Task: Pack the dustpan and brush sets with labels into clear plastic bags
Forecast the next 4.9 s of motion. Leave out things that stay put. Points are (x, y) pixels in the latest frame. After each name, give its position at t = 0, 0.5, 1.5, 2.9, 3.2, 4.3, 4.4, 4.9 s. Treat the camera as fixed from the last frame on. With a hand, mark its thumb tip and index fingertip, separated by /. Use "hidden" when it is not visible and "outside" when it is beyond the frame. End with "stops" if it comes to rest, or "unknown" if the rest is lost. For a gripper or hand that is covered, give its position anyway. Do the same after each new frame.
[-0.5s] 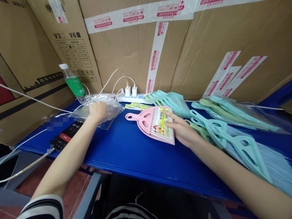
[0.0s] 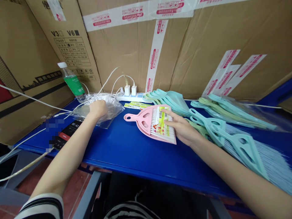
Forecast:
pink dustpan and brush set with label: (154, 122) (154, 123) (155, 121) (155, 123) (153, 124) (143, 126) (141, 125) (139, 126)
clear plastic bag: hidden hidden (107, 110) (129, 129) (131, 125) (134, 127) stops
left hand: (109, 111)/(104, 108) (104, 111)/(103, 107) (109, 111)/(110, 114) (111, 116)/(112, 120) (122, 118)/(123, 120) (116, 116)/(114, 119) (115, 116)/(112, 119) (116, 118)/(110, 121)
right hand: (161, 121)/(157, 109) (160, 122)/(157, 109) (163, 120)/(160, 107) (163, 122)/(160, 110) (161, 123)/(158, 111) (156, 123)/(154, 113) (156, 123)/(155, 114) (154, 133)/(147, 123)

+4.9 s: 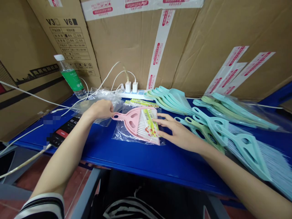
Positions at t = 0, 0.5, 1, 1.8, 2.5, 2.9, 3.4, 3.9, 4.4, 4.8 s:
pink dustpan and brush set with label: (140, 123) (140, 124) (140, 124) (138, 124) (134, 124) (134, 127) (136, 129) (139, 132) (142, 130) (143, 130)
clear plastic bag: (137, 125) (137, 125) (137, 125) (138, 126) (138, 128) (139, 132) (141, 138) (145, 140) (147, 139) (148, 138)
left hand: (116, 115)/(109, 118) (117, 115)/(110, 118) (115, 115)/(110, 117) (111, 115)/(115, 117) (108, 112)/(114, 113) (111, 110)/(119, 112) (123, 106)/(122, 107) (126, 110)/(124, 115) (129, 111)/(134, 111) (133, 115)/(133, 116)
right hand: (156, 131)/(148, 121) (155, 132)/(148, 122) (156, 131)/(147, 124) (159, 130)/(152, 122) (161, 128)/(154, 121) (164, 123)/(155, 113) (169, 131)/(157, 122) (164, 130)/(157, 118) (163, 131)/(156, 113) (167, 135)/(154, 117)

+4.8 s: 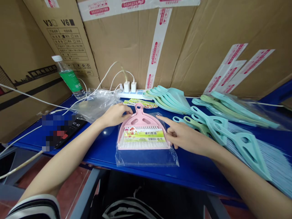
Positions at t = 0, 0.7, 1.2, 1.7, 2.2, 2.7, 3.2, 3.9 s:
pink dustpan and brush set with label: (142, 130) (143, 130) (143, 130) (145, 128) (145, 127) (146, 125) (146, 125) (149, 125)
left hand: (131, 115)/(132, 116) (131, 115)/(128, 118) (132, 115)/(126, 119) (133, 112)/(130, 115) (133, 110)/(132, 110) (142, 141)/(141, 139) (133, 142)/(135, 147) (114, 140)/(130, 145)
right hand: (165, 135)/(153, 117) (165, 138)/(152, 121) (166, 137)/(155, 122) (168, 135)/(154, 119) (167, 132)/(156, 122) (159, 140)/(158, 144) (159, 143)/(161, 146) (177, 147)/(165, 152)

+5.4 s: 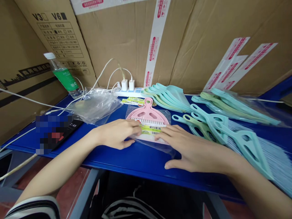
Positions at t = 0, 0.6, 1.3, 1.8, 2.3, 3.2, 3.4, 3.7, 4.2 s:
left hand: (132, 141)/(136, 140) (137, 135)/(134, 139) (130, 129)/(135, 133) (127, 125)/(129, 127) (126, 125)/(128, 128) (126, 127)/(138, 134) (124, 126)/(135, 134) (120, 124)/(128, 134) (124, 129)/(127, 133)
right hand: (163, 168)/(154, 143) (164, 138)/(157, 145) (165, 136)/(151, 134) (169, 136)/(155, 135) (169, 135)/(157, 136) (170, 135)/(156, 138) (173, 134)/(161, 138) (175, 135)/(166, 138) (171, 135)/(171, 140)

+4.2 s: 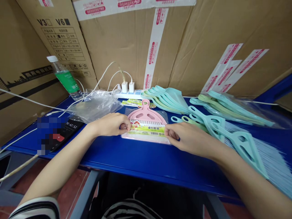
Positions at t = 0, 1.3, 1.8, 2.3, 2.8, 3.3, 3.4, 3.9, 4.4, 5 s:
left hand: (124, 130)/(127, 134) (124, 131)/(138, 135) (124, 129)/(133, 136) (120, 126)/(126, 135) (119, 126)/(125, 134) (130, 126)/(127, 131) (133, 128)/(133, 132) (140, 136)/(143, 133) (139, 135)/(146, 135) (131, 132)/(142, 134)
right hand: (171, 136)/(170, 141) (164, 136)/(152, 140) (171, 135)/(160, 139) (176, 134)/(164, 140) (176, 133)/(166, 140) (171, 128)/(170, 138) (168, 127)/(166, 136) (151, 136)/(151, 138) (153, 138)/(148, 139) (155, 135)/(153, 139)

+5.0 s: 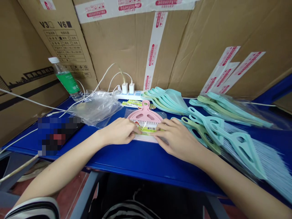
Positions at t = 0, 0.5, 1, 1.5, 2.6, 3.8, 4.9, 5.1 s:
left hand: (131, 133)/(142, 135) (119, 127)/(126, 134) (120, 126)/(126, 134) (133, 130)/(128, 133) (135, 133)/(142, 135) (123, 129)/(127, 136) (132, 126)/(131, 128) (134, 124)/(129, 125)
right hand: (155, 135)/(153, 140) (162, 135)/(161, 143) (168, 134)/(172, 142) (159, 130)/(164, 138) (161, 136)/(156, 141) (166, 131)/(166, 139) (162, 128)/(157, 127) (165, 124)/(160, 123)

